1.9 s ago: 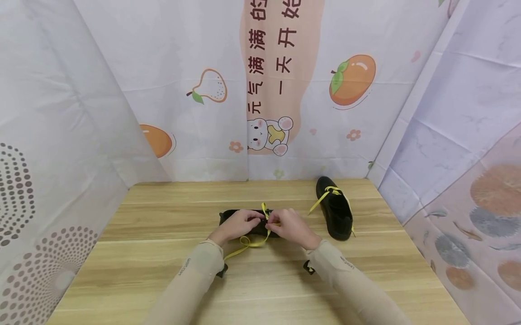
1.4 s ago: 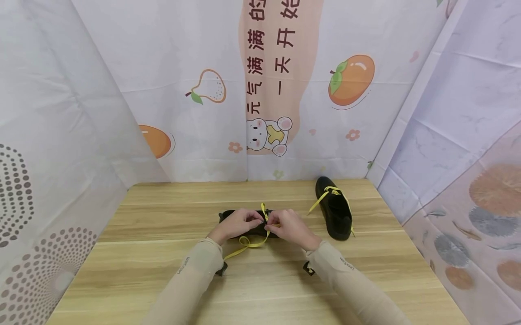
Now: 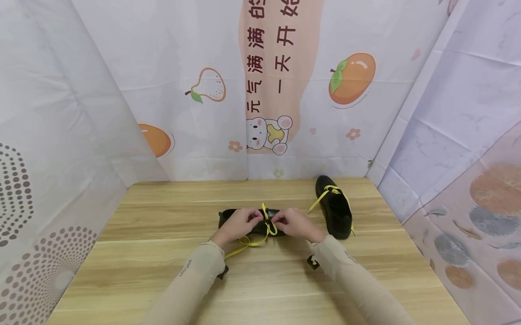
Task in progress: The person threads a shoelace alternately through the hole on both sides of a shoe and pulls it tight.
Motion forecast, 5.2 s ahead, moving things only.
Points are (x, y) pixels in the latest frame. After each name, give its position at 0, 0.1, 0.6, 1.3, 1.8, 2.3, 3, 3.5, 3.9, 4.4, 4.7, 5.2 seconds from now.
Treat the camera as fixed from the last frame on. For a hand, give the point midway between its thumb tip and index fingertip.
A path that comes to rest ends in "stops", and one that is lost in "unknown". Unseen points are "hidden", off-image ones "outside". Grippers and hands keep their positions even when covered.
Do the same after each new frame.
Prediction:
left hand: (260, 222) (260, 222) (258, 219) (246, 203) (257, 222) (250, 211) (232, 206) stops
right hand: (272, 225) (271, 226) (267, 225) (266, 227) (266, 227) (267, 228) (267, 228) (266, 227) (242, 253) (226, 273) (219, 267) (224, 272)

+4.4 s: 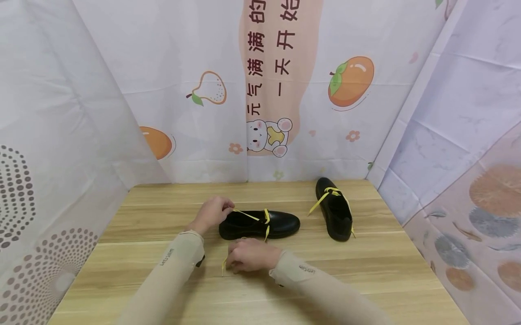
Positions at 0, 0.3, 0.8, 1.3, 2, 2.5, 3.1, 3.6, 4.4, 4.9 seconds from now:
left hand: (230, 211) (230, 211) (230, 210) (230, 210) (237, 208) (254, 214) stops
right hand: (226, 274) (220, 269) (225, 274) (239, 256) (267, 205) (262, 207) stops

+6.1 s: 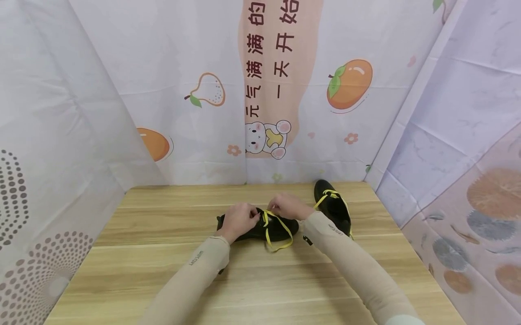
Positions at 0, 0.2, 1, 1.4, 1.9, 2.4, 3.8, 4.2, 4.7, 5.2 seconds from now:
left hand: (257, 219) (256, 219) (233, 224) (249, 227) (247, 223) (238, 223) (247, 224) (252, 222) (243, 226) (247, 228)

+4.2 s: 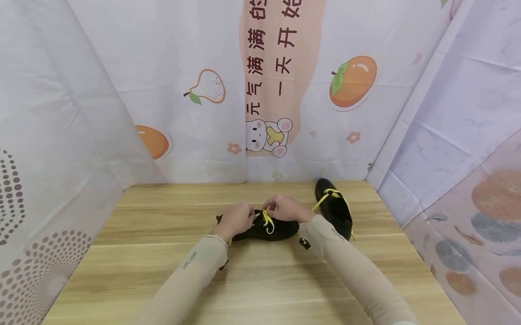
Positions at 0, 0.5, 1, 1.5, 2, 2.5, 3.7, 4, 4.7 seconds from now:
left hand: (252, 221) (243, 226) (247, 227) (245, 229) (221, 224) (227, 212) (250, 217) (253, 218) (258, 229)
right hand: (264, 214) (262, 211) (261, 212) (263, 212) (262, 209) (233, 220) (259, 216) (258, 215) (264, 222)

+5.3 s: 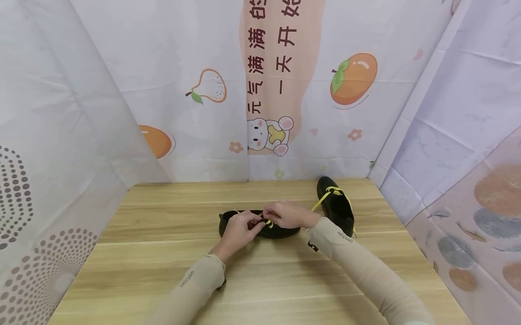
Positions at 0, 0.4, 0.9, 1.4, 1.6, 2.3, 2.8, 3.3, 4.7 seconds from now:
left hand: (261, 226) (261, 227) (261, 228) (261, 228) (261, 228) (260, 227) (260, 227) (259, 228) (247, 225)
right hand: (264, 220) (264, 220) (264, 222) (263, 222) (262, 222) (261, 221) (275, 217) (270, 233) (270, 234)

